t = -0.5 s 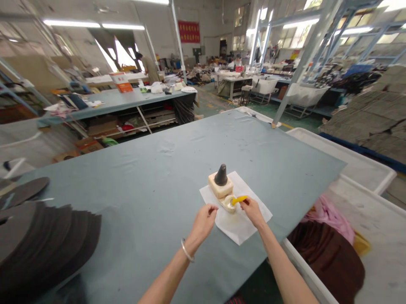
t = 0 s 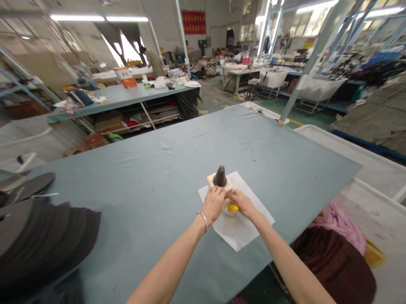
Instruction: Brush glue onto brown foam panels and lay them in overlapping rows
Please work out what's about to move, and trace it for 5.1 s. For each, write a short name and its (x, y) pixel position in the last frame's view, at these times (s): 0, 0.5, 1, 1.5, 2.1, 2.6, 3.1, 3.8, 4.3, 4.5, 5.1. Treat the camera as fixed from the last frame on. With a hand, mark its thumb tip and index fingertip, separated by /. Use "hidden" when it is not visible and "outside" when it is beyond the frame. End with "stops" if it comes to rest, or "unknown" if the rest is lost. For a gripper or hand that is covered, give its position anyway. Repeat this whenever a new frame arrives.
yellow-handled glue brush: (233, 208) (232, 217) stops
left hand: (222, 198)/(228, 193) (221, 199)/(228, 192) (220, 201)/(227, 192) (220, 202)/(227, 191) (224, 203)/(227, 203) (224, 206)/(225, 206) (218, 209)/(218, 212) (222, 209)/(222, 211) stops
right hand: (232, 200)/(229, 201) (232, 202)/(232, 205) (234, 204)/(233, 207) (240, 206)/(240, 209) (229, 208)/(231, 212) (229, 198)/(228, 201) (227, 200)/(225, 201) stops

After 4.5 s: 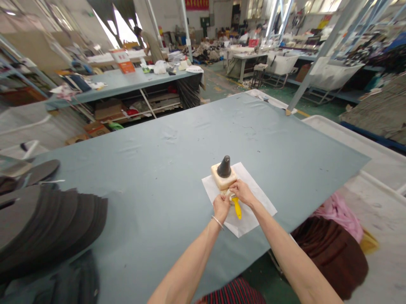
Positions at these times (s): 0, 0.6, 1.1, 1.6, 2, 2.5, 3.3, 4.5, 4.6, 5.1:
yellow-handled glue brush: (237, 207) (237, 207) (237, 207) (237, 207) (237, 207) (237, 207) (233, 192) (236, 207) stops
clump of dried glue: hidden hidden hidden hidden hidden hidden (237, 209) (245, 208) (244, 201) (242, 204)
left hand: (228, 196)/(228, 200) (227, 197)/(228, 199) (230, 212)/(232, 216) (248, 236)/(250, 239) (240, 227)/(242, 229) (232, 212)/(233, 202) (233, 195)/(235, 190) (229, 201)/(237, 192) stops
right hand: (231, 190)/(230, 191) (230, 190)/(229, 191) (230, 190)/(229, 191) (231, 189)/(231, 190) (238, 208)/(238, 208) (238, 203)/(238, 207) (242, 206)/(243, 210) (245, 203)/(245, 203) (241, 205)/(241, 198) (245, 201)/(241, 203)

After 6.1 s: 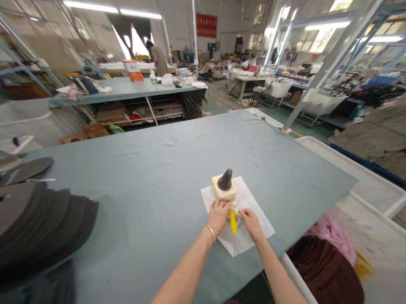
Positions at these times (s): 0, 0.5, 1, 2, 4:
clump of dried glue: (239, 217) (240, 215) hidden hidden (243, 294)
left hand: (225, 212)/(233, 205) (224, 212)/(232, 205) (225, 213)/(233, 205) (228, 215)/(232, 206) (194, 235)/(198, 228)
right hand: (240, 211)/(239, 213) (248, 209)/(248, 212) unknown

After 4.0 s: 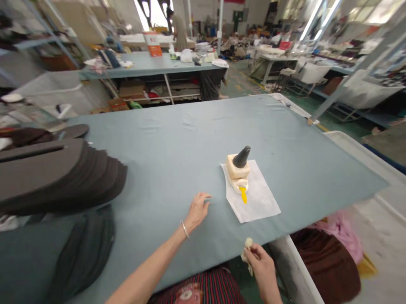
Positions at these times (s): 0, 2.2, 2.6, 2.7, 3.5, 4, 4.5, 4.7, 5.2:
dark rounded fabric panel: hidden hidden outside outside outside outside (86, 241) (171, 214) (171, 207)
left hand: (208, 202)/(212, 197) outside outside outside outside outside (118, 221)/(118, 226) (167, 208)/(171, 208) (170, 219)/(170, 206)

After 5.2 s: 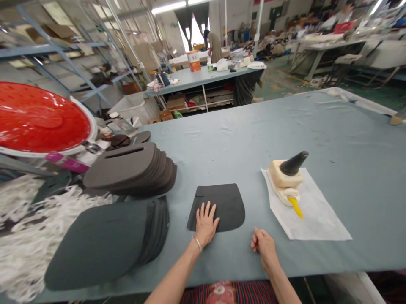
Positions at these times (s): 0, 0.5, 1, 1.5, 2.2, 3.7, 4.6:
yellow-handled glue brush: (295, 205) (295, 205) (295, 205) (295, 205) (302, 207) (298, 219) (300, 217)
left hand: (217, 219)/(217, 206) (205, 207)/(203, 205) (199, 200)/(199, 198) (223, 207)/(227, 210) (212, 238)/(211, 237) (208, 238)/(207, 239) (207, 238)/(206, 239)
right hand: (255, 228)/(256, 241) (239, 216)/(240, 210) (244, 211)/(241, 208) (241, 215)/(228, 218) (300, 203)/(301, 202) (296, 221)/(295, 214) (298, 220)/(300, 215)

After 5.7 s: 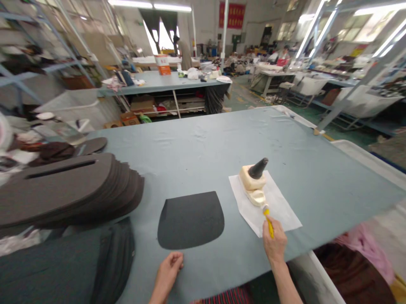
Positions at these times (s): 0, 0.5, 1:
yellow-handled glue brush: (268, 220) (176, 210) outside
left hand: (185, 254)/(184, 255) (134, 235)/(137, 229) (11, 225)/outside

